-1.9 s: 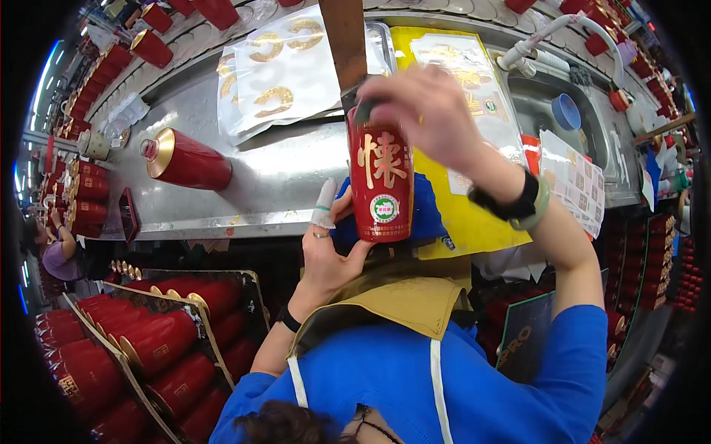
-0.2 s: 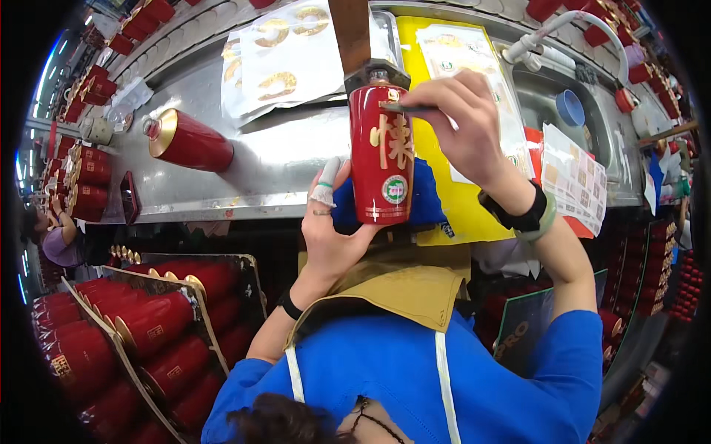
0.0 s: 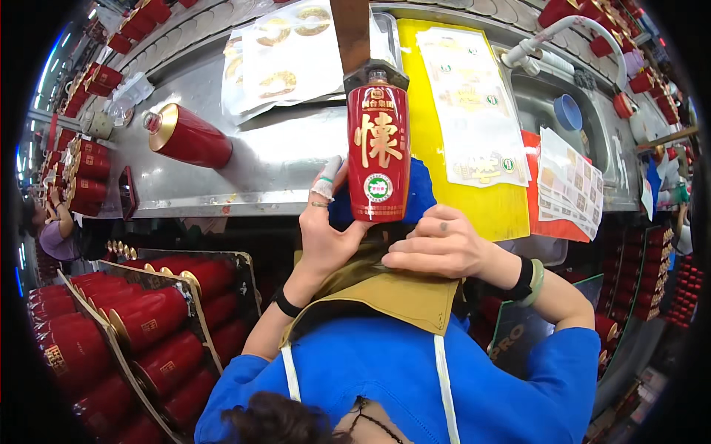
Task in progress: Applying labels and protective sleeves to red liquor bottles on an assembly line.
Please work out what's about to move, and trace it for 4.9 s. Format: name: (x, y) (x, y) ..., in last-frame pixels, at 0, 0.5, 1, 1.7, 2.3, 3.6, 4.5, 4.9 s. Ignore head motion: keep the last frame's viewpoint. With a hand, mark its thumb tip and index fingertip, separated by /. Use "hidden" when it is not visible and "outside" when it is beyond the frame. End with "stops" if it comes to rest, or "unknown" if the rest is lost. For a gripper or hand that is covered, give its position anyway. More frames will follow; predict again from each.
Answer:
red liquor bottle with gold shoulder: (379, 151) (388, 146) (391, 131) (380, 134) (381, 133) (378, 154) (377, 148) (376, 149)
dark squeegee card: (397, 80) (411, 43) hidden hidden hidden (418, 120) (430, 123) (429, 130)
square gold character decal: hidden hidden hidden (570, 147) (572, 168) (384, 126) stops
left hand: (373, 214)/(336, 161) (393, 215)/(337, 153) (395, 193)/(401, 132) (388, 193)/(348, 127) (389, 192)/(353, 125) (385, 165)/(360, 135) (384, 164)/(360, 130) (381, 163)/(354, 128)
right hand: (411, 258)/(390, 259) (411, 50)/(414, 39) (540, 130)/(549, 127) (562, 130)/(563, 125) (564, 126)/(567, 127) (389, 133)/(385, 111) (387, 115)/(403, 93) (386, 123)/(405, 96)

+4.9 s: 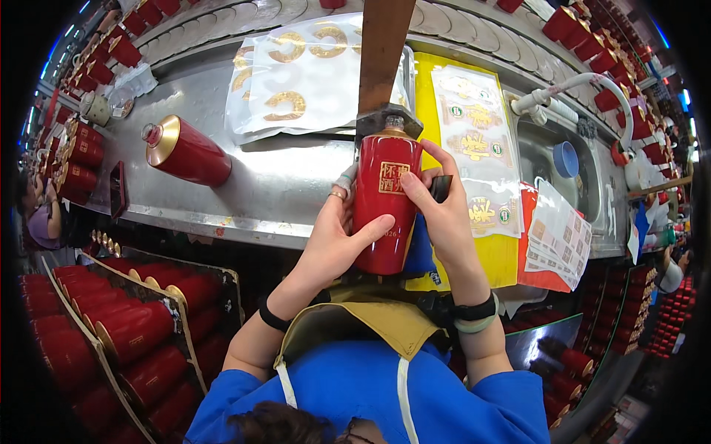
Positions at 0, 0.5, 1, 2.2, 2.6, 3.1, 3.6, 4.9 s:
dark squeegee card: (441, 188) (433, 205) (405, 267) (406, 268) (428, 248) (464, 147) (451, 133) (391, 139)
left hand: (391, 219)/(365, 172) (393, 217)/(365, 168) (394, 220)/(366, 169) (394, 225)/(366, 168) (395, 219)/(365, 161) (396, 223)/(360, 167) (396, 218)/(360, 165) (378, 205)/(350, 165)
right hand: (401, 177)/(420, 146) (429, 174)/(430, 152) (406, 255)/(403, 235) (405, 254)/(407, 236) (435, 236)/(429, 218) (469, 145)/(477, 115) (459, 125)/(452, 100) (418, 157)/(406, 142)

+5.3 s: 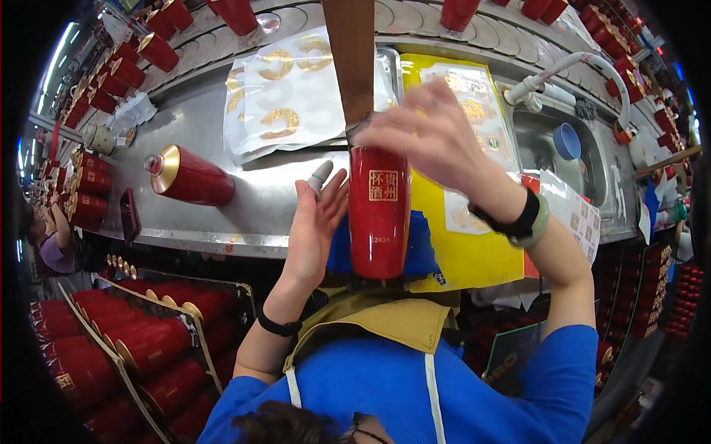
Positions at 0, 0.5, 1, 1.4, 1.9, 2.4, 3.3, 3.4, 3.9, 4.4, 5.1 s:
red liquor bottle with gold shoulder: (379, 205) (377, 207) (376, 210) (397, 209) (560, 306) (599, 302) hidden hidden hidden hidden hidden
red liquor bottle with gold shoulder: (192, 178) (192, 178) (192, 178) (192, 178) (192, 178) (192, 178) (192, 178) (224, 181) (194, 189) (290, 206) (298, 204)
dark squeegee card: (358, 133) (375, 182) (408, 134) (438, 91) (578, 278) (607, 279) (626, 278) (623, 261) (418, 91) hidden hidden
left hand: (294, 180)/(333, 166) (328, 154)/(342, 148) (298, 173)/(345, 172) (389, 189)/(381, 173) (504, 320)/(517, 231) (457, 159)/(457, 114) (227, 119)/(194, 151) (228, 111)/(162, 116) (181, 165)/(153, 170) (326, 210)/(277, 171) (337, 211)/(288, 172)
right hand: (388, 147)/(365, 140) (407, 202)/(384, 199) (396, 252)/(374, 254) (428, 111)/(443, 73) (573, 288)/(572, 276) (608, 307)/(609, 305) (625, 268)/(624, 274) (622, 248)/(623, 257) (415, 96)/(413, 89) (390, 120)/(386, 117) outside

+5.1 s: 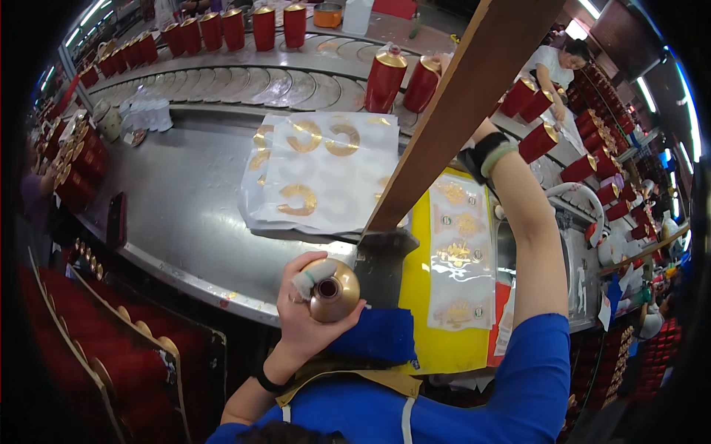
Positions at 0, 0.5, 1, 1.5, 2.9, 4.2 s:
red liquor bottle with gold shoulder: (330, 294) (325, 289) (332, 289) (326, 293) (313, 303) (305, 308)
red liquor bottle with gold shoulder: (422, 84) (438, 123) (450, 155) (451, 164) stops
dark squeegee card: hidden hidden hidden hidden (411, 353) (361, 319)
curved gold shoulder decal: hidden hidden hidden hidden (384, 317) (307, 312)
left hand: (360, 304)/(328, 266) (355, 297)/(325, 255) (361, 297)/(331, 260) (365, 317)/(320, 261) (348, 325)/(297, 271) (291, 310)/(262, 278)
right hand: (426, 80)/(431, 67) (453, 81)/(457, 80) (457, 120)/(462, 114) (395, 192)/(417, 192) (384, 330)/(380, 331) (327, 307)/(335, 290)

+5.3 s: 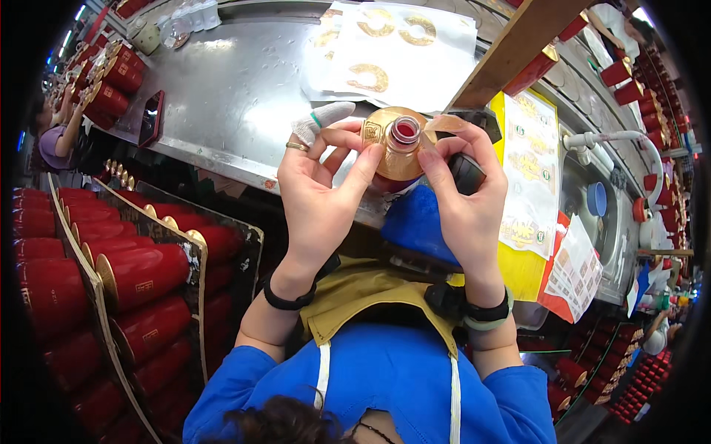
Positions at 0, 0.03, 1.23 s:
dark squeegee card: (465, 174) (465, 174) (450, 164)
right hand: (424, 153)/(442, 133) (424, 153)/(442, 133) (402, 163)/(424, 122)

